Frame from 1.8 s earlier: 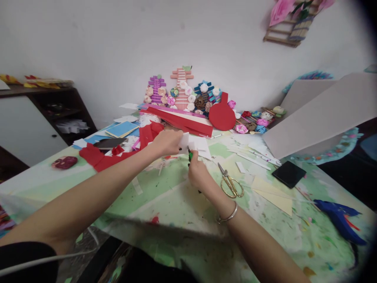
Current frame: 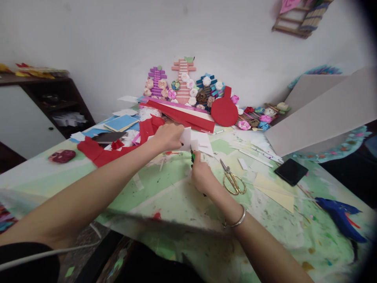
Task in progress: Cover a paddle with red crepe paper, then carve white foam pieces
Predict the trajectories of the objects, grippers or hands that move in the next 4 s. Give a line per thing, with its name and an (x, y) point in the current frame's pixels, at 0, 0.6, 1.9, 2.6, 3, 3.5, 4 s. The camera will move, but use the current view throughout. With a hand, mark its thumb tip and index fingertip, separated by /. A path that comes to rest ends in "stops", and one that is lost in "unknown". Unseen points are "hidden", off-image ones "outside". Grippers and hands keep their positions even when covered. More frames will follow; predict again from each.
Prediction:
green and black utility knife: (193, 157) (194, 169) (244, 158) (226, 167) (210, 174) (206, 173) (203, 172)
white foam sheet with curved edge: (184, 138) (177, 142) (155, 139) stops
small white foam strip: hidden (206, 126) (212, 134) (203, 156) (195, 157) stops
left hand: (180, 142)/(179, 134) (175, 144)/(176, 137) (204, 135)/(208, 135) (193, 157)/(195, 157) (188, 160)/(193, 159) (194, 160)/(193, 162) (195, 160)/(192, 164)
right hand: (196, 174)/(193, 154) (202, 184)/(195, 167) (237, 155)/(237, 152) (223, 163)/(219, 160) (209, 175)/(206, 159) (206, 175)/(203, 159) (204, 174)/(202, 158)

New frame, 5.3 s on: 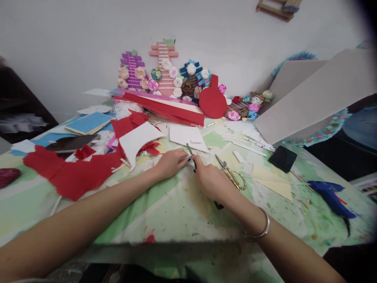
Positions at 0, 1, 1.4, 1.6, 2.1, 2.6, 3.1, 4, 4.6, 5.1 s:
green and black utility knife: (196, 167) (197, 176) (197, 174) (197, 175) (197, 179) (207, 185) (216, 180) (215, 216) (212, 211) (211, 213)
small white foam strip: (190, 160) (190, 158) (189, 158) (189, 157) (189, 158) (179, 157) (184, 160) (198, 192) stops
left hand: (189, 159)/(185, 164) (189, 159)/(186, 163) (189, 159)/(187, 162) (189, 159)/(186, 163) (189, 159)/(185, 164) (185, 152)/(182, 158) (191, 159)/(186, 158) (199, 188)/(199, 186) (198, 190)/(198, 189) (198, 189)/(198, 189)
right hand: (199, 171)/(195, 157) (203, 180)/(196, 163) (202, 178)/(196, 164) (203, 179)/(195, 165) (203, 183)/(195, 169) (208, 189)/(203, 176) (213, 182)/(212, 168) (212, 226)/(214, 213) (208, 221)/(212, 213) (208, 224)/(212, 222)

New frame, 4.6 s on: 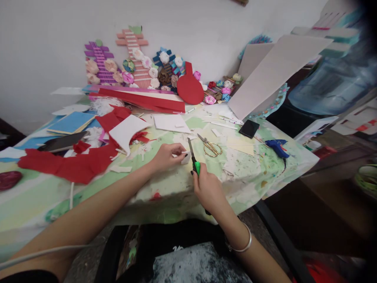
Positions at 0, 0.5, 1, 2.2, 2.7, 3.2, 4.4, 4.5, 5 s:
green and black utility knife: (197, 167) (197, 169) (197, 173) (196, 175) (199, 179) (199, 177) (214, 184) (219, 179) (203, 168)
small white foam strip: (185, 158) (185, 158) (185, 157) (186, 156) (192, 163) (191, 163) (182, 149) (183, 149) (177, 145)
left hand: (185, 155)/(186, 156) (185, 155)/(185, 156) (186, 155)/(186, 156) (186, 154)/(186, 156) (190, 163)/(191, 165) (190, 163)/(189, 164) (182, 143)/(180, 144) (182, 144)/(180, 144) (179, 139)/(179, 138)
right hand: (194, 173)/(197, 169) (195, 175)/(198, 175) (197, 179)/(199, 180) (197, 183)/(199, 183) (200, 186)/(202, 188) (199, 183)/(201, 184) (213, 189)/(212, 190) (216, 183)/(216, 186) (197, 170)/(197, 166)

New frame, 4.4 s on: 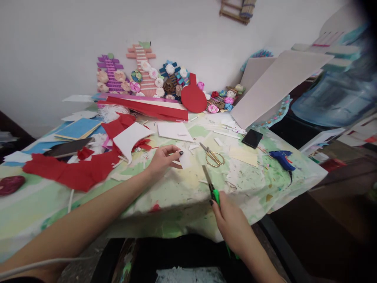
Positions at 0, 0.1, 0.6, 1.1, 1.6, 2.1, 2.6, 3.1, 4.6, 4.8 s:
green and black utility knife: (216, 197) (221, 191) (205, 180) (208, 187) (212, 200) (204, 196) (196, 202) (194, 202) (191, 197) (190, 198)
small white foam strip: (184, 159) (185, 158) (179, 155) (184, 162) (175, 172) (187, 180) (186, 182) (184, 182) (181, 183) (181, 183)
left hand: (184, 152)/(182, 154) (184, 153)/(182, 153) (181, 148)/(181, 147) (188, 163)/(187, 155) (179, 178)/(177, 172) (183, 182)/(187, 179) (184, 185)/(185, 186) (183, 185)/(182, 188) stops
right hand: (215, 202)/(214, 203) (218, 196)/(218, 198) (199, 182)/(198, 177) (202, 188)/(203, 186) (208, 206)/(206, 195) (206, 207)/(204, 184) (201, 213)/(195, 187) (200, 212)/(193, 184) (198, 212)/(191, 184) (199, 213)/(191, 185)

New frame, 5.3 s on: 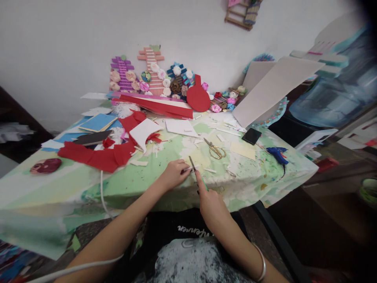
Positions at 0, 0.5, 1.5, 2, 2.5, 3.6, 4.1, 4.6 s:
green and black utility knife: (197, 182) (197, 183) (196, 180) (196, 181) (196, 179) (197, 184) (199, 193) (199, 193)
small white foam strip: (192, 168) (192, 169) (192, 168) (193, 168) (193, 168) (193, 168) (195, 177) (195, 177)
left hand: (190, 169)/(188, 175) (191, 169)/(189, 176) (191, 169)/(188, 176) (191, 170)/(189, 176) (192, 170)/(189, 176) (192, 170)/(191, 175) (194, 180)/(193, 184) (194, 179)/(193, 184)
right hand: (209, 199)/(198, 173) (207, 199)/(198, 173) (206, 196)/(198, 170) (206, 197)/(198, 172) (202, 192)/(197, 170) (206, 201)/(199, 176) (210, 215)/(201, 186) (208, 212)/(201, 186)

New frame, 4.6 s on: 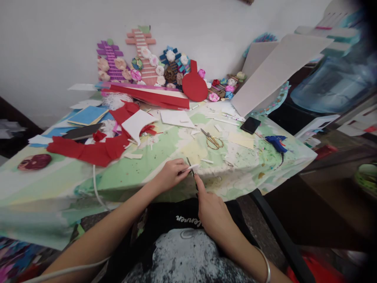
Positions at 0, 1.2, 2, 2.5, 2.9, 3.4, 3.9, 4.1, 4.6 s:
green and black utility knife: (196, 183) (196, 185) (195, 180) (196, 183) (200, 185) (222, 156) (202, 127) (195, 117) (199, 121)
small white foam strip: (191, 167) (191, 169) (191, 167) (188, 168) (187, 164) (175, 140) (183, 119) (184, 120) (187, 123)
small white foam square: hidden hidden hidden (198, 165) (198, 165) (193, 144) (189, 125) (188, 119) (191, 121)
left hand: (190, 170)/(189, 175) (190, 170)/(188, 175) (190, 170)/(189, 175) (190, 169)/(187, 175) (187, 164)/(187, 169) (180, 141)/(178, 141) (182, 118)/(183, 118) (184, 119)/(184, 119) (187, 122)/(188, 123)
right hand: (205, 201)/(198, 176) (206, 205)/(198, 179) (205, 199)/(197, 173) (206, 201)/(198, 176) (204, 196)/(199, 177) (219, 160)/(217, 153) unknown

